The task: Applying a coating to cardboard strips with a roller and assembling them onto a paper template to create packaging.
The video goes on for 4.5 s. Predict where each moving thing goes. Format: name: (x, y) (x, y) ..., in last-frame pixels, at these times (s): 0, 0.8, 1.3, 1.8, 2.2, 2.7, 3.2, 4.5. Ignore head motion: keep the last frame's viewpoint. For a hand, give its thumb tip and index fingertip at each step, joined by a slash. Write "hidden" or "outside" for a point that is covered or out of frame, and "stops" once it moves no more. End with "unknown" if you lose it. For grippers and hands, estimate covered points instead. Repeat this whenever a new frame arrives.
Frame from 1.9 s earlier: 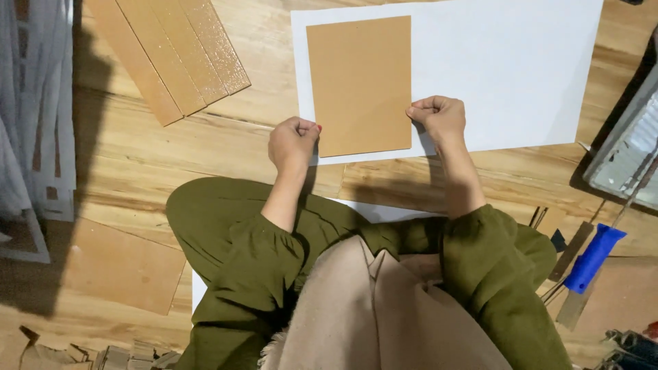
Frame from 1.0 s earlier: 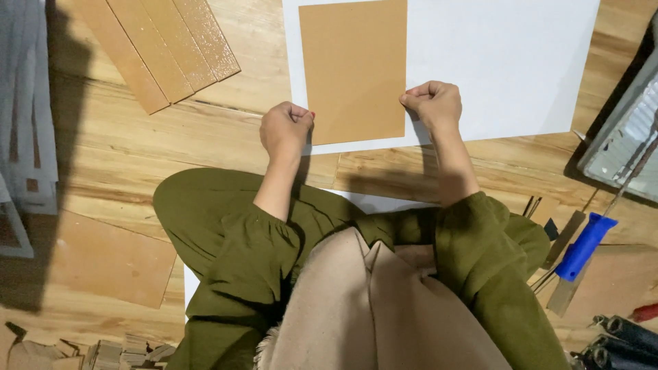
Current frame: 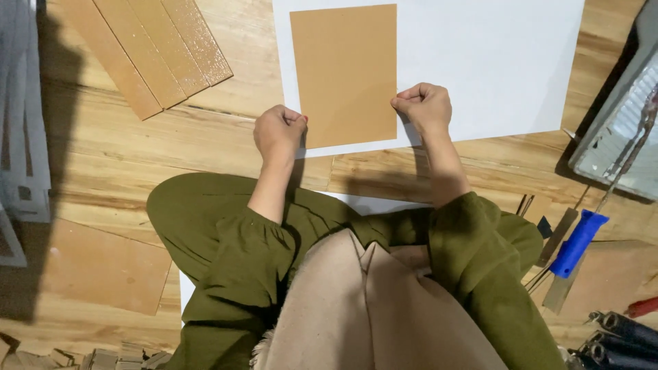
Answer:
large brown cardboard panel: (347, 76) (340, 80) (338, 87) stops
narrow brown cardboard strip: (107, 48) (107, 48) (95, 26) (91, 25) (288, 69) (431, 85) (410, 85) (403, 85)
left hand: (302, 123)/(299, 124) (294, 118)/(290, 119) (164, 77)/(122, 75) (150, 72)/(118, 77) (283, 122)/(289, 116) (376, 140)/(377, 125) (390, 124)/(385, 82) (394, 133)/(386, 88)
right hand: (398, 104)/(404, 98) (388, 109)/(394, 104) (397, 106)/(397, 99) (395, 107)/(395, 99) (369, 104)/(365, 99) (417, 114)/(419, 117) (415, 109)/(415, 109) (407, 111)/(411, 114)

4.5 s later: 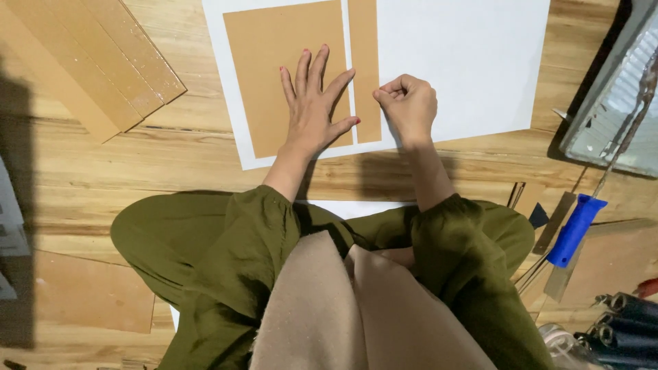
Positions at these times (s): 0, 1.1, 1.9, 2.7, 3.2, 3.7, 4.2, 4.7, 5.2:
left hand: (366, 121)/(353, 71) (360, 124)/(352, 75) (359, 128)/(348, 78) (133, 61)/(84, 56) (347, 115)/(343, 76) stops
right hand: (378, 96)/(383, 99) (377, 95)/(380, 96) (374, 101)/(378, 102) (370, 92)/(376, 92) (361, 98)/(376, 91) (368, 104)/(373, 87) stops

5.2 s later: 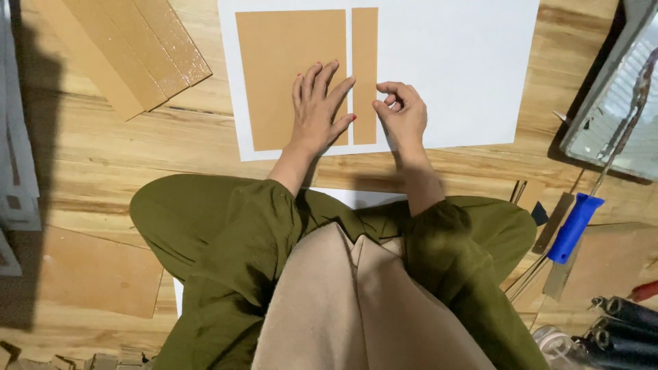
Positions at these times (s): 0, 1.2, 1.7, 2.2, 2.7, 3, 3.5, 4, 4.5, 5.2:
narrow brown cardboard strip: (364, 76) (374, 85) stops
narrow brown cardboard strip: (111, 41) (103, 10) (113, 46) (350, 80) (438, 110) (449, 109) (485, 73) (441, 75) (411, 85) (404, 86)
left hand: (352, 117)/(351, 80) (158, 57)/(121, 68) (113, 86)/(105, 92) (310, 130)/(310, 129) (383, 155)/(388, 151) (399, 159)/(403, 155) (378, 114)/(382, 98) (386, 106)/(383, 75) (386, 113)/(382, 81) (386, 119)/(383, 83)
right hand: (376, 107)/(377, 89) (389, 99)/(390, 89) (399, 107)/(398, 96) (373, 123)/(366, 112) (414, 142)/(409, 138) (414, 142)/(412, 142) (451, 113)/(454, 116) (429, 109)/(429, 107) (412, 115)/(411, 116) (407, 116)/(411, 121)

